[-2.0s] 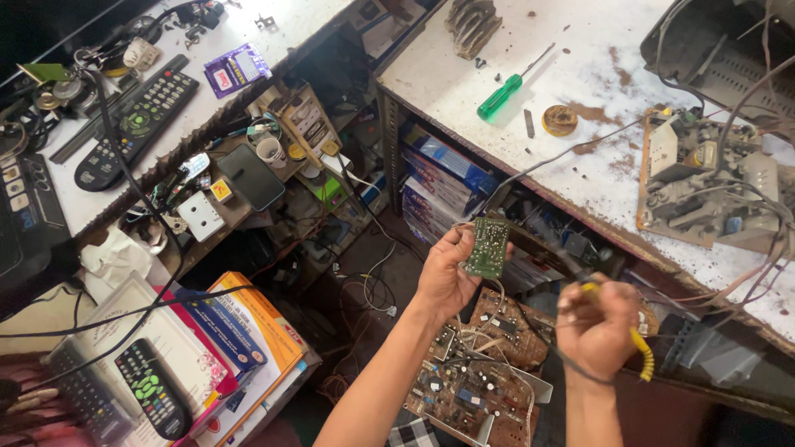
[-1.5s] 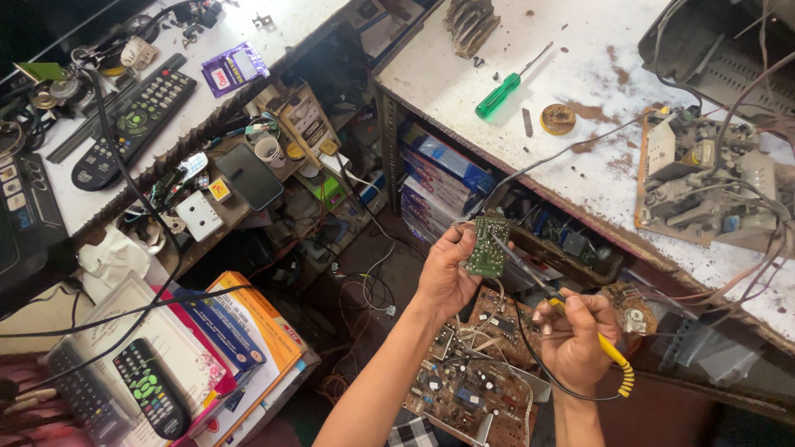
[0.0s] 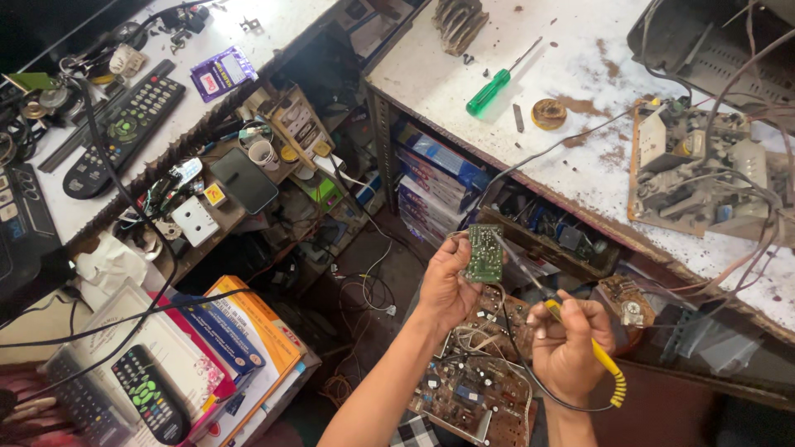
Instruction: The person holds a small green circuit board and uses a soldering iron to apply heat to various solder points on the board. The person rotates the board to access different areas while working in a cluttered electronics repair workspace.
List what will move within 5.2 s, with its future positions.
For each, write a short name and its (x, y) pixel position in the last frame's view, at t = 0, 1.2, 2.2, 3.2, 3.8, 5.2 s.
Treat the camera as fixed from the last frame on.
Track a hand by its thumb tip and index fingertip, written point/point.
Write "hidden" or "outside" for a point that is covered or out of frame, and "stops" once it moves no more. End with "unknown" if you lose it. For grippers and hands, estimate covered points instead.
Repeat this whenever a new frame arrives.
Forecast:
yellow-handled soldering iron: (555, 309) (550, 316) (549, 325) (547, 317) (551, 322) (549, 328)
left hand: (464, 240)/(477, 233) (467, 240)/(479, 232) (480, 250)/(485, 245) (463, 245)/(471, 248) (463, 245)/(475, 246) (468, 247)/(480, 240)
right hand: (573, 305)/(569, 302) (568, 311)/(562, 310) (559, 313)/(547, 321) (563, 318)/(558, 314) (566, 321)/(562, 316) (567, 327)/(561, 322)

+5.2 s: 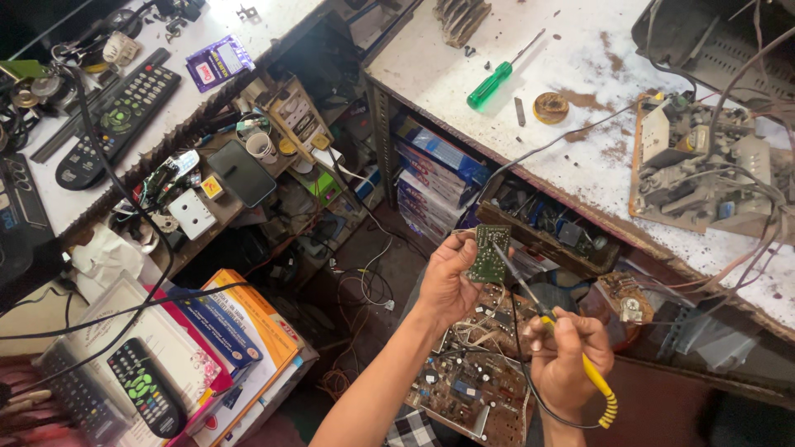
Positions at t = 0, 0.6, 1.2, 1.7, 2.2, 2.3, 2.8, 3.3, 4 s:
small green circuit board: (489, 253) (487, 254) (482, 250) (479, 250) (480, 250) (480, 250) (481, 251) (479, 250) (473, 250)
yellow-handled soldering iron: (550, 324) (539, 325) (611, 254) (562, 303) (551, 304) (551, 304) (549, 308) (579, 292) (545, 312)
left hand: (471, 242)/(482, 235) (470, 245)/(479, 234) (458, 237)/(475, 234) (456, 235)/(466, 237) (458, 236)/(467, 238) (457, 236)/(468, 238) (462, 239)/(471, 234) (456, 234)/(475, 229) (452, 234)/(464, 236)
right hand: (568, 323)/(563, 318) (544, 325)/(547, 318) (636, 252)/(618, 252) (574, 305)/(571, 303) (565, 306)/(564, 303) (566, 305)/(565, 303) (566, 305)/(562, 304) (599, 290)/(588, 296) (537, 322)/(542, 308)

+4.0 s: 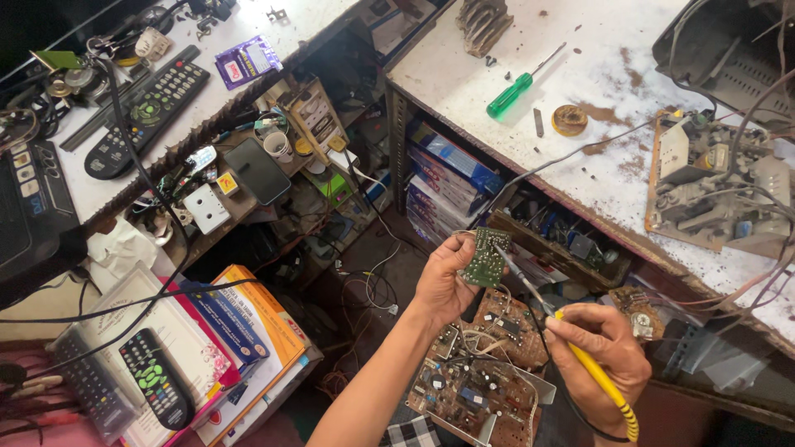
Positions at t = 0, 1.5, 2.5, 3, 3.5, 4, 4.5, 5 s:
small green circuit board: (487, 257) (484, 269) (487, 263) (478, 265) (467, 278) (459, 283) (485, 287) (495, 300)
yellow-handled soldering iron: (559, 322) (623, 300) (558, 316) (582, 291) (495, 128) (465, 98) stops
left hand: (467, 240)/(478, 242) (469, 252)/(477, 256) (468, 247)/(481, 244) (463, 247)/(476, 243) (458, 265)/(464, 256) (472, 271)/(481, 262) (482, 275)/(492, 266) (492, 287)/(500, 281)
right hand: (550, 332)/(557, 318) (604, 305)/(612, 305) (567, 320)/(569, 306) (586, 295)/(588, 282) (484, 126)/(491, 96) (460, 142)/(453, 101) (484, 289)/(487, 253) (506, 298)/(502, 267)

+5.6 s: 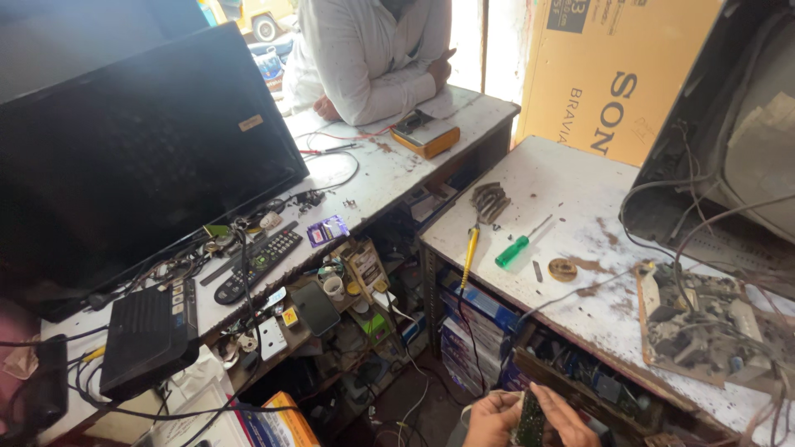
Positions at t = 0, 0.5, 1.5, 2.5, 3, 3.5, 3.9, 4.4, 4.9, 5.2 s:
small green circuit board: (530, 420) (530, 418) (567, 421) (547, 357) (545, 367) (532, 381) (505, 403) (507, 416) (539, 407) (558, 402)
yellow-handled soldering iron: (475, 237) (475, 237) (475, 237) (475, 237) (475, 237) (475, 237) (475, 237) (476, 239) (447, 253) (430, 305)
left hand: (523, 399)/(526, 398) (523, 398)/(524, 396) (500, 332)/(501, 332) (504, 366)/(514, 366) (529, 379)/(528, 348) (522, 373)/(532, 360) (493, 384)/(497, 377) (493, 405)/(503, 398) (525, 405)/(530, 402) (533, 394)/(540, 392)
right hand: (541, 424)/(535, 385) (523, 442)/(537, 385) (548, 440)/(580, 391) (528, 381)/(564, 316) (559, 388)/(553, 327) (530, 411)/(542, 338) (496, 428)/(499, 352) (484, 294)/(468, 257) (440, 270)/(453, 265) (452, 330)/(453, 314)

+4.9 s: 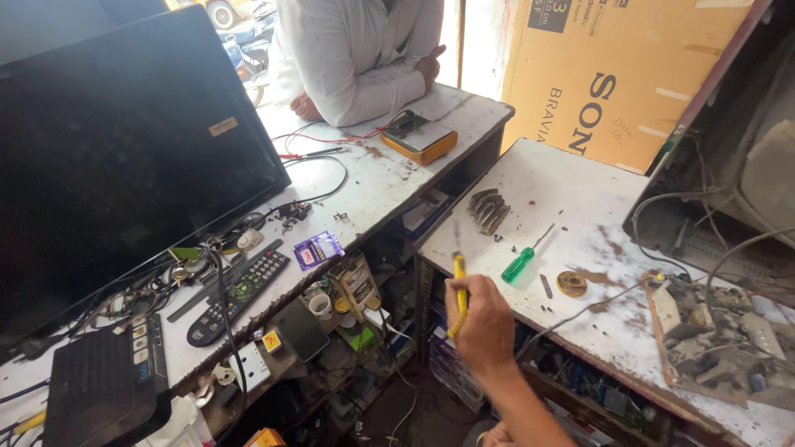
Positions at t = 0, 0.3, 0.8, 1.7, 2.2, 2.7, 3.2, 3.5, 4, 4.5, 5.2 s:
small green circuit board: (542, 419) (561, 412) (555, 413) (540, 414) (533, 408) (525, 386) stops
yellow-handled soldering iron: (460, 268) (448, 331) (559, 417) (628, 317) (637, 406) outside outside outside stops
left hand: (526, 415)/(530, 411) (536, 405)/(542, 402) (543, 389)/(547, 387) (534, 396)/(534, 389) (515, 386)/(525, 381) (504, 375)/(519, 371) (506, 371)/(515, 371) (506, 373)/(519, 372) (505, 373)/(513, 372) (507, 376)/(512, 372) (514, 381)/(514, 373)
right hand: (447, 284)/(461, 279) (467, 354)/(465, 334) (598, 394)/(581, 387) (631, 311)/(625, 312) (678, 410)/(638, 393) outside outside outside/(616, 446) outside/(613, 444) stops

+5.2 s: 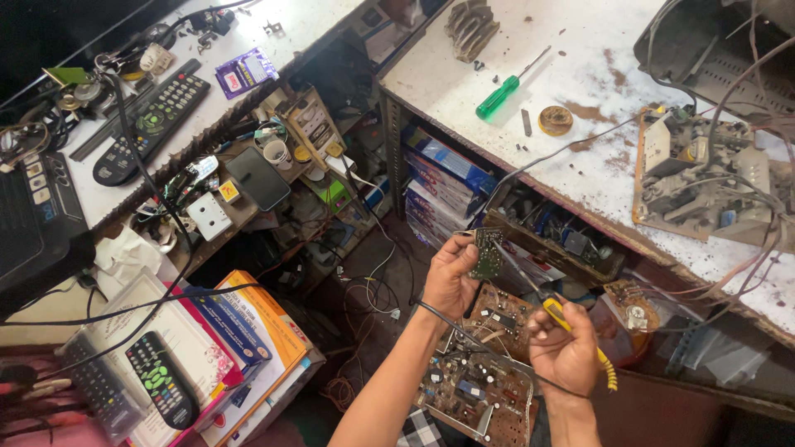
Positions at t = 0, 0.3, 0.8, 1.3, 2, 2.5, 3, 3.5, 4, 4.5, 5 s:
small green circuit board: (486, 253) (490, 257) (495, 261) (498, 262) (495, 261) (495, 259) (496, 260) (497, 261) (499, 270) (500, 266) (493, 263)
yellow-handled soldering iron: (554, 309) (557, 310) (604, 280) (574, 315) (561, 320) (560, 318) (561, 320) (560, 320) (573, 317) (601, 261) (561, 327)
left hand: (472, 247)/(474, 240) (475, 249)/(479, 245) (477, 252)/(486, 250) (477, 253)/(488, 251) (478, 252)/(480, 249) (479, 252)/(483, 248) (480, 254)/(481, 248) (480, 254)/(483, 248) (485, 259)/(491, 261) (480, 257)/(492, 253) (476, 253)/(477, 256)
right hand: (573, 308)/(560, 304) (572, 309)/(556, 309) (627, 285)/(609, 277) (594, 316)/(585, 308) (581, 321)/(571, 315) (582, 319)/(573, 313) (583, 321)/(572, 315) (578, 321)/(573, 322) (590, 315)/(573, 306) (626, 267)/(606, 259) (584, 326)/(576, 322)

